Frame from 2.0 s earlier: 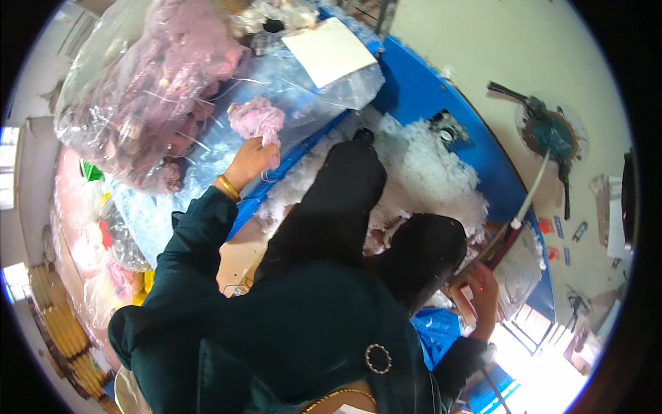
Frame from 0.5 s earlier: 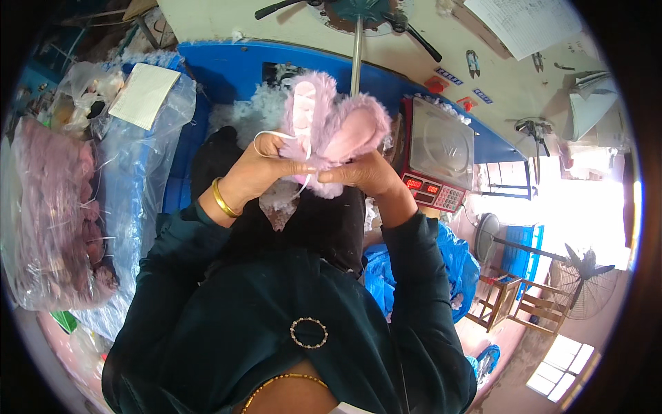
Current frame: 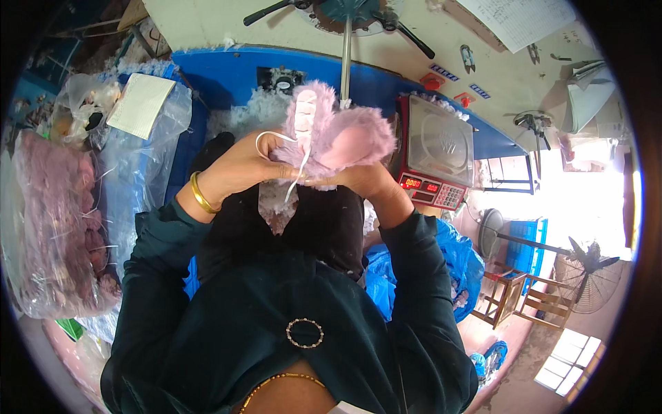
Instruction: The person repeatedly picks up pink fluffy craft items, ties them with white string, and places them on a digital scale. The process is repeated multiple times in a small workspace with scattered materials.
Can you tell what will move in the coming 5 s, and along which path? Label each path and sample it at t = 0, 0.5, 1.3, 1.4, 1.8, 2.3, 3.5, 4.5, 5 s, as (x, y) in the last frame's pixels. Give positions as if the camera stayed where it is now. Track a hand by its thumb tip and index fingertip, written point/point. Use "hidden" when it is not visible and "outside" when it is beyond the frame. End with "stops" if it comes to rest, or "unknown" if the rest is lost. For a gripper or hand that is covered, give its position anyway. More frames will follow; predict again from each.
pink plush bunny doll: (329, 145) (332, 161) (333, 82) (337, 80) (367, 74) (348, 85) (320, 116) (327, 75) (323, 81)
left hand: (298, 178)/(307, 158) (305, 168)/(315, 144) (323, 56)/(333, 64) (322, 65)/(331, 71) (325, 113)/(329, 95) (338, 120)/(323, 95) (314, 80)/(335, 87) (330, 75)/(338, 70) (346, 117)/(330, 122)
right hand: (307, 189)/(305, 140) (328, 175)/(319, 163) (349, 33)/(359, 32) (351, 38)/(360, 35) (344, 69)/(365, 61) (351, 44)/(362, 52) (328, 125)/(347, 129) (334, 40)/(344, 46) (330, 42)/(344, 49)

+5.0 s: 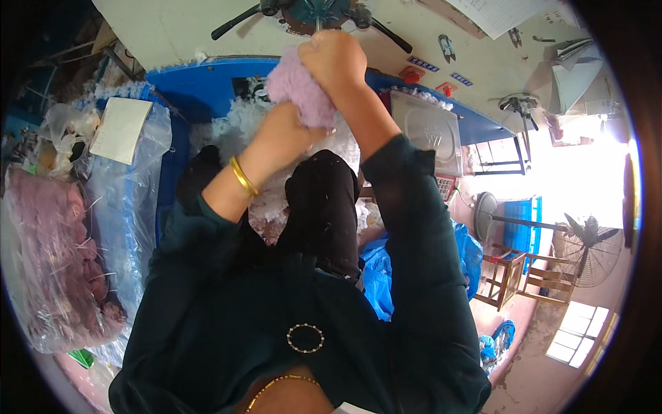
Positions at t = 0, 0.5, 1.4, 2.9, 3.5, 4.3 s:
pink plush bunny doll: (300, 88) (299, 77) (302, 71) (319, 85) (311, 91) (417, 134)
left hand: (327, 123)/(311, 130) (314, 101)/(314, 89) (321, 99)/(320, 88) (327, 113)/(318, 97) (314, 91)/(303, 82) (296, 178)/(306, 183)
right hand: (304, 47)/(319, 53) (306, 43)/(316, 49) (316, 57)/(331, 70) (332, 81)/(328, 88) (321, 57)/(316, 68) (428, 127)/(445, 123)

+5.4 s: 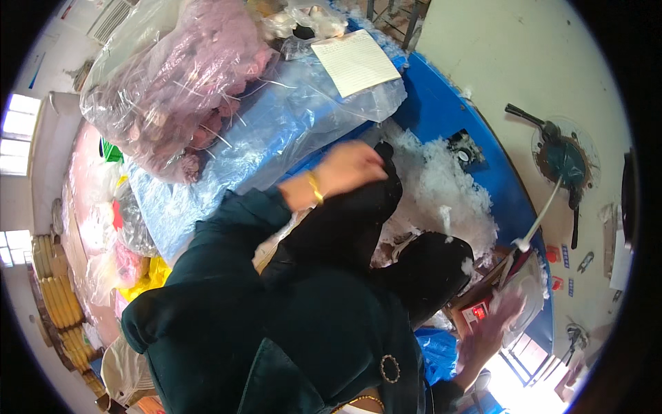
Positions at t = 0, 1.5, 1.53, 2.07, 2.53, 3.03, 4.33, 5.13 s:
pink plush bunny doll: hidden (423, 256) (424, 254) (457, 259) (463, 263) (509, 239) (529, 212) (491, 226)
left hand: (381, 175)/(375, 168) (485, 237)/(478, 246) (483, 218)/(480, 228) (450, 252)/(458, 250) (456, 252)/(465, 249) (507, 213)/(513, 206) (515, 238)/(516, 213) (498, 218)/(500, 226)
right hand: (479, 323)/(496, 309) (414, 267)/(420, 232) (423, 266)/(429, 230) (460, 279)/(451, 243) (450, 273)/(458, 250) (517, 245)/(524, 232) (557, 184)/(555, 185) (486, 244)/(485, 242)

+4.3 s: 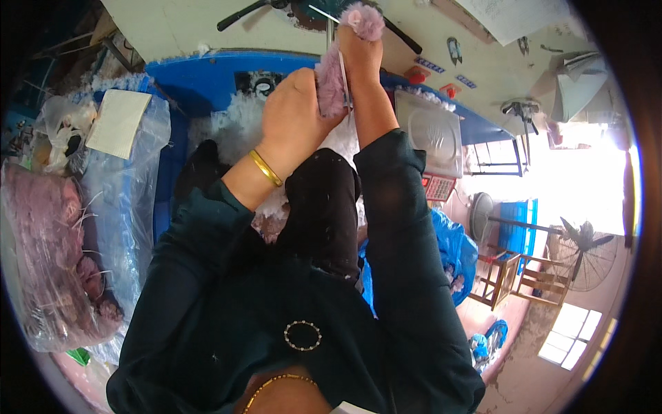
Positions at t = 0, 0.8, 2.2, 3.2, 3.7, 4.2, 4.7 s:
pink plush bunny doll: (335, 75) (299, 127) (307, 90) (329, 56) (309, 62) (330, 96) (322, 78)
left hand: (339, 109)/(315, 91) (295, 115)/(314, 115) (334, 123)/(328, 120) (328, 104)/(330, 85) (322, 99)/(326, 75) (321, 91)/(327, 90) (330, 94)/(339, 88)
right hand: (343, 26)/(348, 28) (305, 147)/(312, 142) (316, 62)/(330, 70) (337, 72)/(332, 77) (326, 62)/(334, 75) (353, 90)/(356, 85) (328, 80)/(332, 72)

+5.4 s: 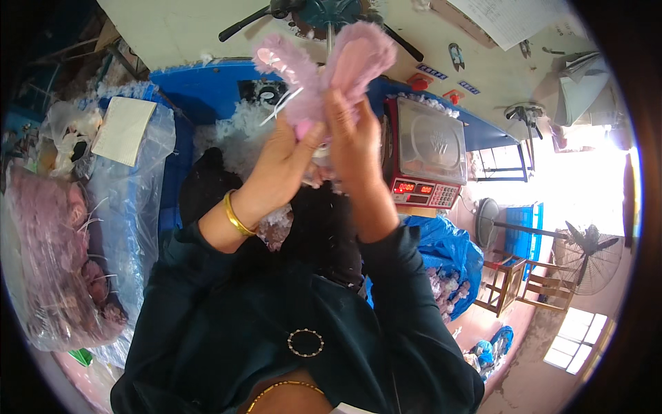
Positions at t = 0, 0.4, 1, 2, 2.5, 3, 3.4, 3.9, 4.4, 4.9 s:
pink plush bunny doll: (319, 98) (319, 95) (431, 151) (292, 181) (350, 89) (384, 134) hidden hidden hidden hidden
pink plush bunny doll: hidden hidden hidden hidden hidden hidden hidden (109, 246) (216, 205) (265, 150)
left hand: (320, 118)/(310, 96) (315, 113)/(310, 99) (309, 182)/(322, 183) (314, 212)/(312, 174) (350, 133)/(333, 86) (202, 171)/(185, 161) (100, 261)/(92, 266) (131, 242)/(123, 242) (205, 186)/(205, 197) (268, 185)/(266, 172)
right hand: (328, 88)/(329, 85) (313, 87)/(327, 87) (431, 140)/(441, 138) (318, 203)/(318, 169) (335, 127)/(337, 101) (363, 161)/(376, 129) (445, 223)/(448, 212) (357, 189)/(352, 173) (237, 205)/(227, 191) (275, 177)/(274, 155)

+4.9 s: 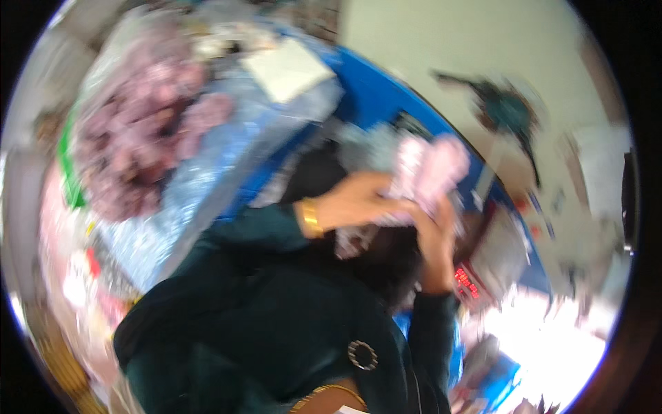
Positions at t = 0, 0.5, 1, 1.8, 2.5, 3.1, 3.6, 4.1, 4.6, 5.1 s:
pink plush bunny doll: (416, 181) (416, 227) (429, 219) (436, 241) (478, 205) (461, 174) (469, 189) (484, 166) (457, 197) (445, 204)
left hand: (404, 208)/(404, 197) (415, 226)/(401, 213) (418, 238)/(414, 226) (413, 264)/(413, 259) (447, 201)/(455, 190) (468, 156)/(469, 155) (459, 189)/(459, 176) (476, 192)/(477, 166) (452, 173)/(453, 177) (456, 173)/(464, 193)
right hand: (409, 206)/(416, 189) (426, 241)/(430, 199) (429, 241)/(434, 223) (432, 263)/(424, 246) (465, 226)/(470, 216) (490, 146)/(499, 144) (486, 166)/(491, 169) (501, 131)/(505, 133) (488, 195)/(476, 186) (435, 224)/(448, 228)

